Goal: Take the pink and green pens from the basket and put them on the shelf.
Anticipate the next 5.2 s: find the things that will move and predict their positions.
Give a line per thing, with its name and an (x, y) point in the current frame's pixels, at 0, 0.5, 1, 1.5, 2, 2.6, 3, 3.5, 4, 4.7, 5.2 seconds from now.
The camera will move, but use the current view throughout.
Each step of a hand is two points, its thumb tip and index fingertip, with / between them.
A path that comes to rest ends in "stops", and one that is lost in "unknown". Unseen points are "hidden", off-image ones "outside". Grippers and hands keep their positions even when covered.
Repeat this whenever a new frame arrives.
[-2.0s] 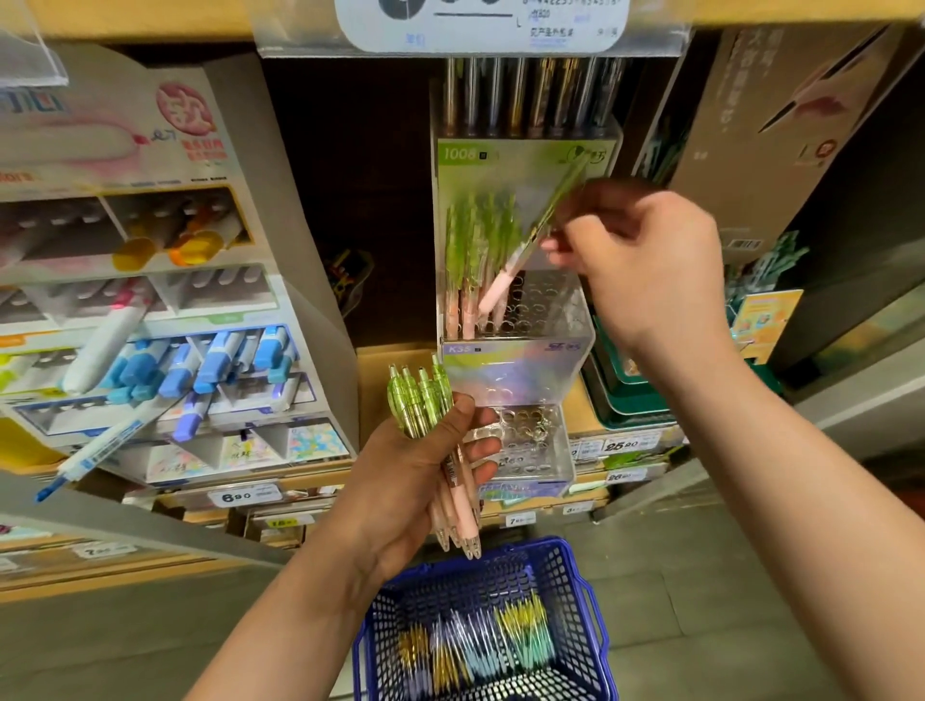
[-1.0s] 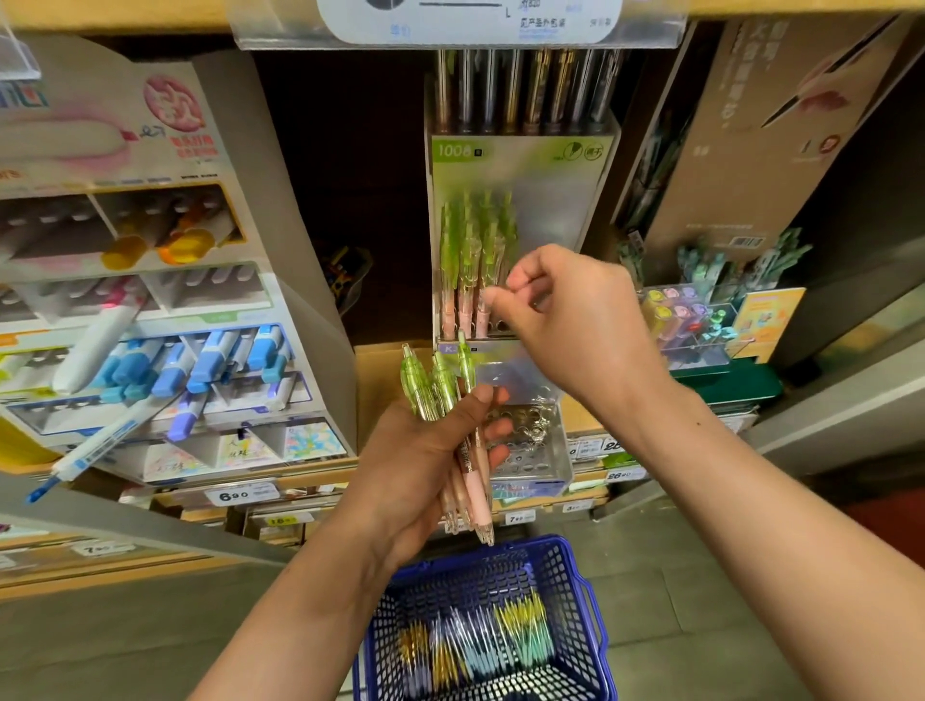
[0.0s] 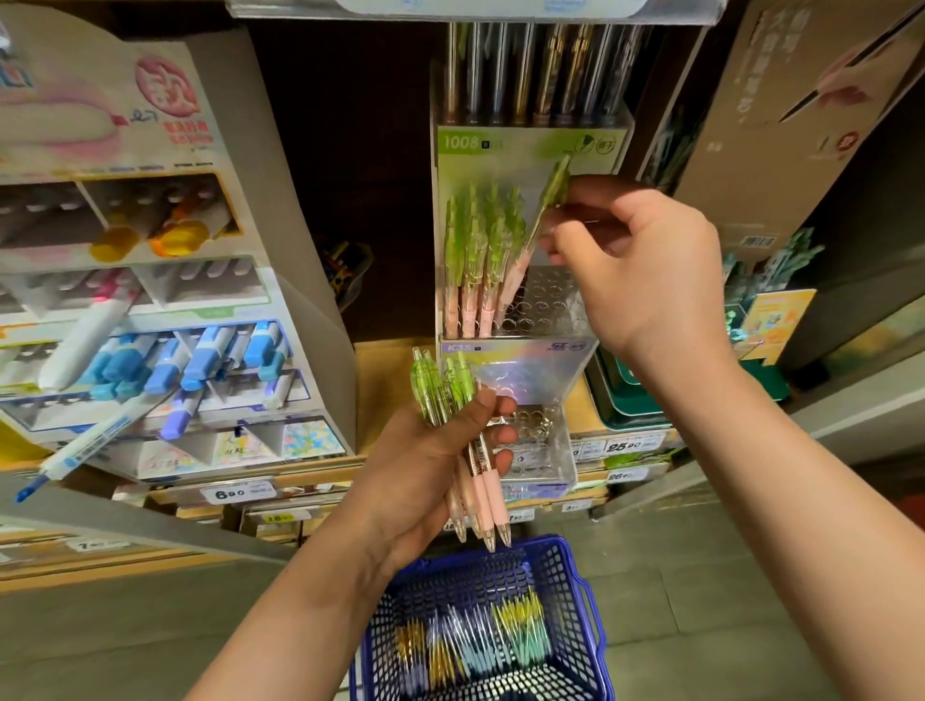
bunch of pink and green pens: (462, 445) (460, 447) (462, 440) (441, 447) (436, 450) (441, 446) (447, 457) (429, 454) (425, 448) (432, 446) (437, 451)
pink and green pen: (532, 240) (515, 263) (513, 273) hidden hidden hidden hidden hidden hidden hidden hidden
pink and green pen: hidden hidden (489, 437) (495, 294) (460, 283) (452, 290) stops
pink and green pen: hidden hidden hidden hidden hidden (456, 446) (466, 458) (497, 305) (470, 283) stops
left hand: (492, 401)/(502, 398) (490, 400)/(495, 396) (497, 404)/(507, 396) (455, 379)/(482, 396) (449, 396)/(480, 399) (460, 397)/(483, 392) (473, 424)/(491, 403) (444, 403)/(470, 394) (430, 397)/(445, 390) (443, 393)/(465, 394) (453, 404)/(475, 393)
right hand: (562, 215)/(557, 212) (524, 244)/(526, 238) (499, 323)/(513, 344) (518, 247)/(523, 242) (466, 260)/(470, 244) (449, 309)/(472, 324) (447, 386)/(462, 406) (525, 259)/(525, 265) (480, 256)/(485, 246) (477, 299)/(486, 303) (447, 384)/(463, 404)

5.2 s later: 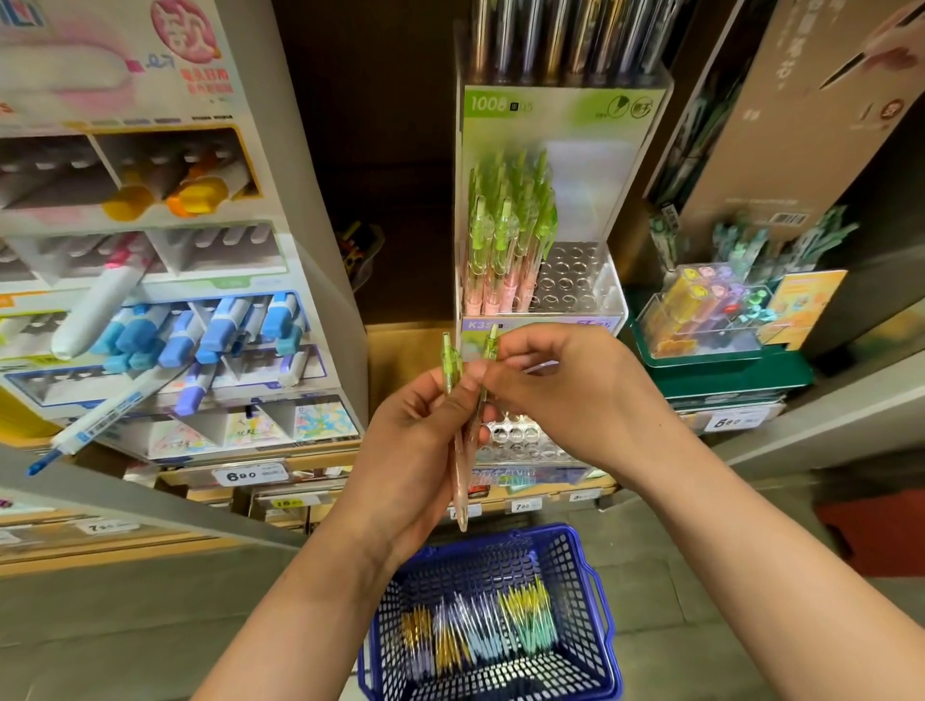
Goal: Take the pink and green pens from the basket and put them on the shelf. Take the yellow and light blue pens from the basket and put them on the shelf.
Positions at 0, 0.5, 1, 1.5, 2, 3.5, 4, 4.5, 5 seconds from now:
pink and green pen: (476, 416) (580, 223) (525, 257) (523, 261) (523, 261) hidden hidden hidden hidden
pink and green pen: hidden (447, 405) (469, 411) (497, 357) (609, 199) hidden hidden hidden hidden
left hand: (475, 381)/(497, 371) (455, 363)/(480, 348) (466, 382)/(490, 363) (499, 355)/(513, 339) (510, 370)/(534, 374) (497, 559)/(511, 557) (496, 620)/(501, 621) (480, 624)/(485, 625) (491, 616)/(493, 621)
right hand: (471, 359)/(487, 381) (598, 195)/(608, 185) (530, 239)/(535, 232) (502, 326)/(515, 339) (632, 178)/(641, 188) (584, 568)/(569, 549) (527, 620)/(526, 617) (513, 636)/(522, 628) (534, 596)/(538, 595)

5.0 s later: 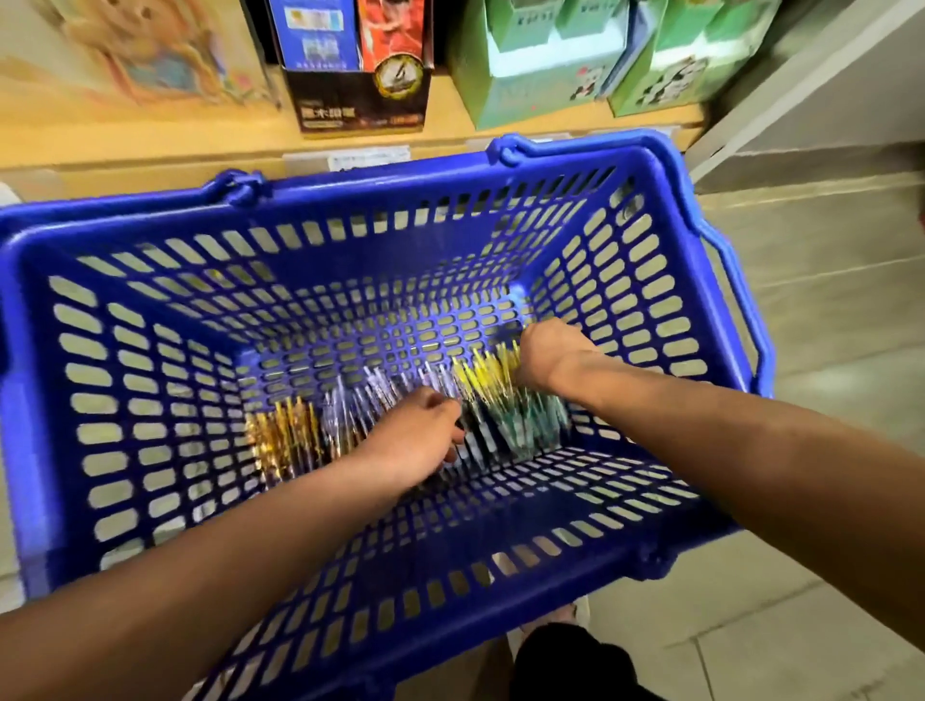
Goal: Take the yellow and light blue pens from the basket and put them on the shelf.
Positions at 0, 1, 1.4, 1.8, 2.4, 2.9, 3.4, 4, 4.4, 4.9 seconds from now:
bunch of yellow and light blue pens: hidden (407, 407) (390, 414) (388, 416) (381, 416) (379, 408) (375, 412) (379, 414) (371, 416) (363, 414)
yellow and light blue pen: hidden hidden (495, 380) (396, 421) hidden hidden hidden hidden hidden hidden
left hand: (452, 391)/(456, 402) (433, 373)/(438, 372) (414, 365)/(421, 369) (411, 353)/(431, 370) (408, 375)/(402, 372) (405, 361)/(409, 366) (399, 370)/(401, 373) (405, 371)/(409, 374) (404, 379)/(406, 381) (408, 379)/(389, 380)
right hand: (530, 360)/(536, 359) (492, 359)/(520, 354) (479, 367)/(499, 376) (422, 388)/(411, 390) (493, 390)/(485, 369) (408, 393)/(400, 393) (508, 363)/(504, 365) (437, 354)/(434, 358) (435, 348)/(432, 357) (469, 385)/(477, 366)

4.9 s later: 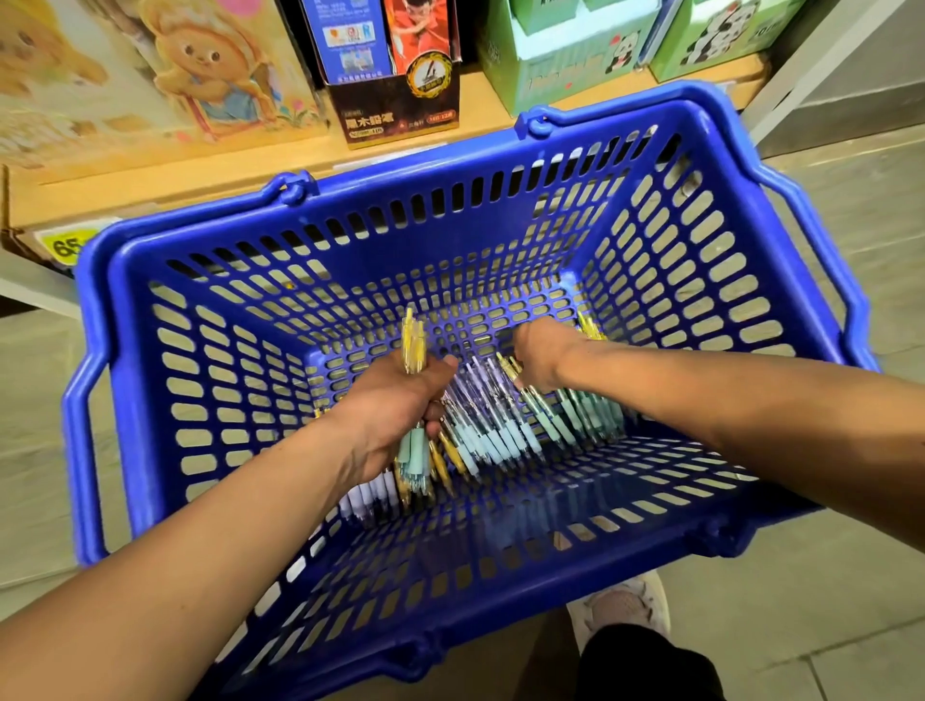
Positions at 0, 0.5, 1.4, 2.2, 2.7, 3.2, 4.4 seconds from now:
yellow and light blue pen: (532, 402) (532, 402) (531, 399) (435, 408) hidden hidden hidden
yellow and light blue pen: hidden hidden hidden hidden (561, 393) (443, 403) hidden
left hand: (455, 363)/(439, 368) (444, 361)/(440, 363) (451, 361)/(436, 370) (448, 341)/(439, 348) (437, 366)/(422, 367) (427, 346)/(413, 357) (458, 373)/(413, 365)
right hand: (522, 374)/(530, 356) (514, 355)/(521, 348) (517, 370)/(521, 363) (441, 335)/(431, 342) (537, 353)/(547, 348) (435, 354)/(438, 362) (558, 354)/(561, 345)

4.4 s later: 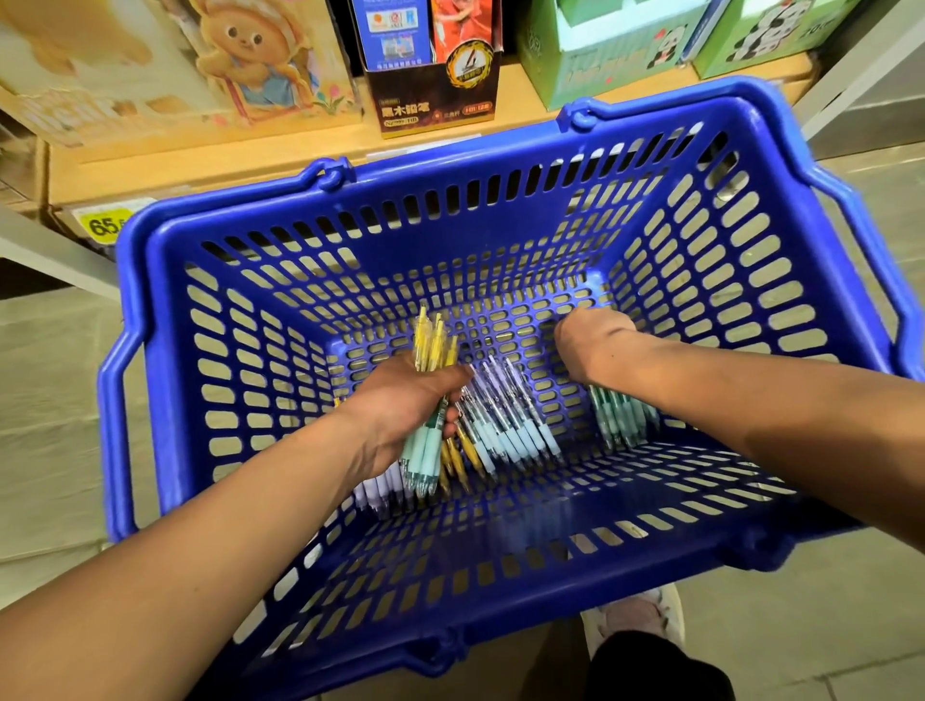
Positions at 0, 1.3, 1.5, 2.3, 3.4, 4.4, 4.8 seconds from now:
bunch of yellow and light blue pens: (429, 402) (434, 354) (427, 365) hidden hidden hidden hidden
left hand: (483, 369)/(436, 359) (470, 314)/(469, 326) (468, 312)/(473, 333) unknown
right hand: (581, 355)/(583, 346) (499, 327)/(496, 327) (505, 325)/(494, 318) unknown

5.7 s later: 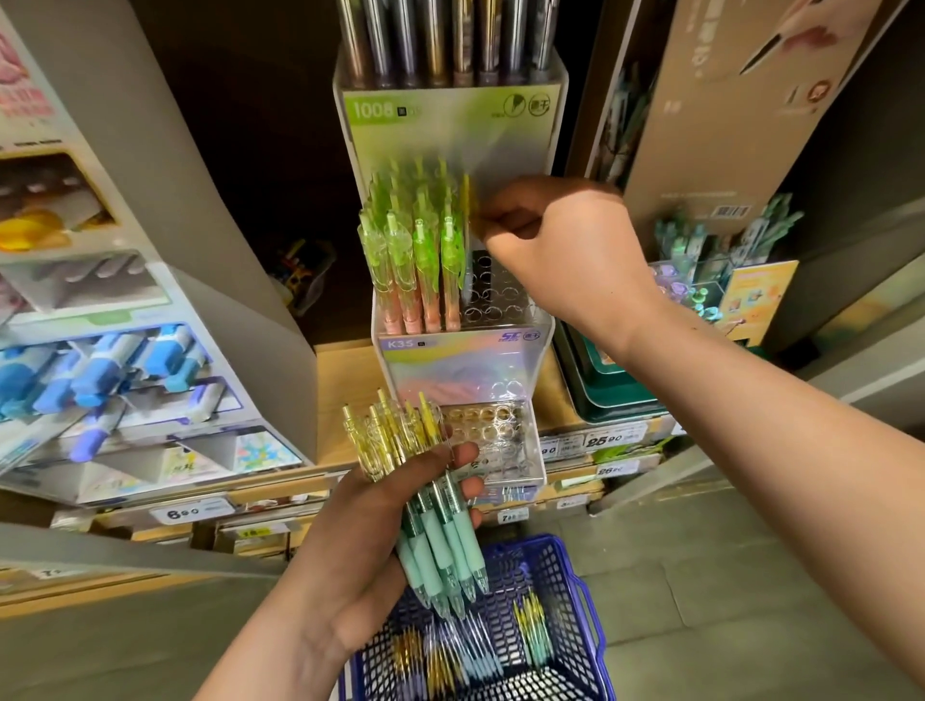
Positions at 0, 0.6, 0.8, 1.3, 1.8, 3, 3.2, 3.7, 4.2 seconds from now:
bunch of yellow and light blue pens: (421, 503) (430, 477) (423, 474) (432, 475) (434, 475) (446, 476) stops
yellow and light blue pen: hidden (465, 469) (469, 395) (526, 163) (488, 228) stops
yellow and light blue pen: hidden hidden hidden hidden hidden (483, 361) (527, 234) (526, 185) (509, 224)
left hand: (449, 461)/(465, 450) (461, 426)/(473, 400) (457, 418)/(472, 404) (461, 427)/(475, 413) (465, 426)/(478, 414) (488, 425)/(495, 411) (482, 424)/(488, 411) (479, 421)/(485, 405) (471, 420)/(490, 412)
right hand: (487, 226)/(474, 219) (441, 401)/(453, 416) (470, 351)/(470, 357) (538, 149)/(540, 137) (496, 218)/(496, 218) (483, 329)/(493, 324) (547, 210)/(551, 192) (538, 157)/(541, 137) (521, 220)/(525, 218)

